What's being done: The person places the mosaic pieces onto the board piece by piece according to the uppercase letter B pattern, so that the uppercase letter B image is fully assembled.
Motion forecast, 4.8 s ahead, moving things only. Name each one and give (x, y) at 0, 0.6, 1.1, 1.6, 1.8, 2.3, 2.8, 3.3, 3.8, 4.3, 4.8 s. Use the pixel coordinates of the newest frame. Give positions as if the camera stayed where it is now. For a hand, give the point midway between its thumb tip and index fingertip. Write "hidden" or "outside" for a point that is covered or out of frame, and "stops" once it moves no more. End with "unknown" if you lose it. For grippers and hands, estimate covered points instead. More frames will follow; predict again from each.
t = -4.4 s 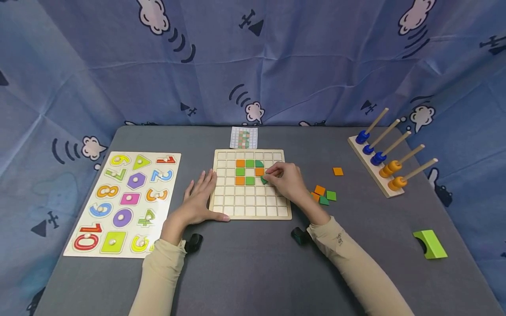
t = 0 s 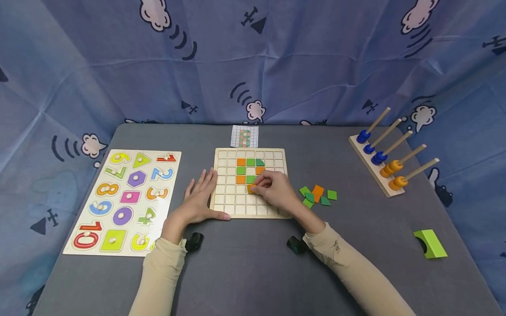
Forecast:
green square tile: (304, 190) (304, 190) (304, 190) (304, 190) (304, 190) (305, 190) (295, 187) (262, 188) (244, 190) stops
right hand: (261, 187) (257, 187) (260, 188) (263, 189) (277, 190) (310, 191) (305, 187) (272, 187) (253, 190) (250, 190) (279, 187)

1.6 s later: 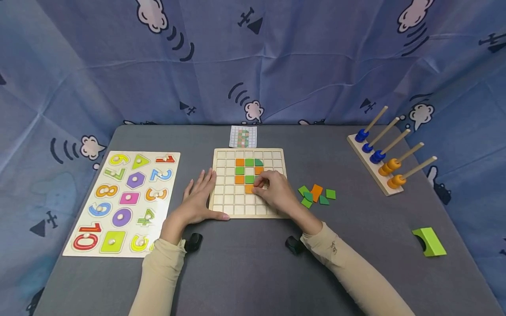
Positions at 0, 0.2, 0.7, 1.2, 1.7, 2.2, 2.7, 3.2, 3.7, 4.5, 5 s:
green square tile: (304, 190) (303, 190) (303, 190) (293, 187) (261, 188) (243, 190) stops
teal quarter-circle tile: (308, 197) (308, 197) (308, 197) (308, 197) (308, 197) (308, 197) (308, 197) (308, 197) (308, 197) (287, 183) (270, 185)
right hand: (262, 189) (275, 189) (308, 191) (304, 186) (270, 187) (252, 190) (249, 190) (278, 187) (316, 193) (296, 184) (276, 184)

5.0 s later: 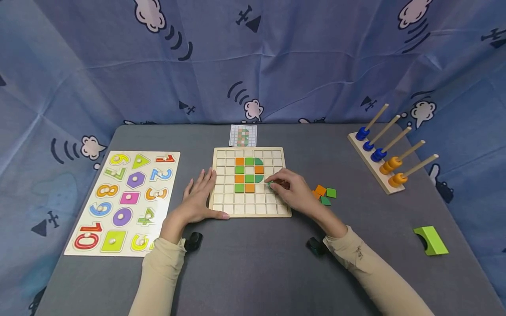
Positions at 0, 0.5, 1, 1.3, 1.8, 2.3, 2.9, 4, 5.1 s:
teal quarter-circle tile: (269, 184) (261, 189) stops
orange square tile: (320, 190) (320, 190) (320, 190) (320, 190) (320, 190) (320, 190) (317, 191) (261, 193) (239, 198)
right hand: (276, 183) (268, 187) (266, 187) (269, 188) (297, 186) (321, 193) (320, 194) (269, 191) (252, 194)

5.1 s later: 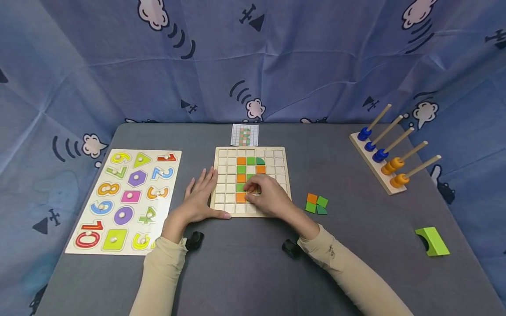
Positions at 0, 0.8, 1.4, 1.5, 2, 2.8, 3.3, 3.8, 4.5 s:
green square tile: (322, 202) (318, 202) (317, 202) (316, 202) (306, 193) (263, 196) stops
right hand: (253, 194) (302, 196) (318, 202) (318, 202) (311, 190) (273, 195) (276, 194) (301, 194) (306, 200)

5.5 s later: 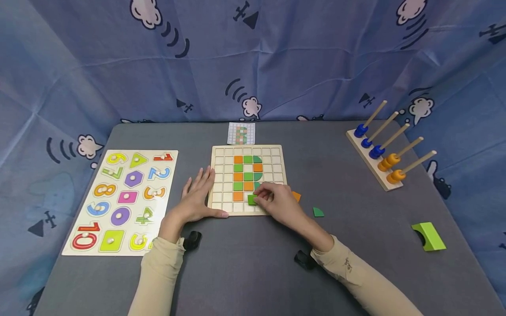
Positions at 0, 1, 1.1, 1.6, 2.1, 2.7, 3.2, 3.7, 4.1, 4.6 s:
green square tile: (252, 199) (238, 207) stops
orange square tile: (296, 197) (296, 197) (296, 197) (296, 197) (296, 198) (271, 204) (258, 204) (250, 207) stops
right hand: (262, 198) (267, 198) (272, 196) (294, 195) (303, 196) (280, 201) (265, 202) (258, 205) (264, 206) (306, 207)

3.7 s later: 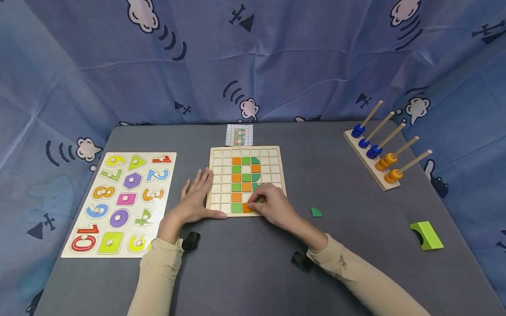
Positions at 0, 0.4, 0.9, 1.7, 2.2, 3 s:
teal quarter-circle tile: (316, 212) (316, 212) (314, 209) (311, 202) (284, 200) (258, 208)
right hand: (256, 205) (262, 206) (304, 207) (307, 204) (290, 198) (266, 204)

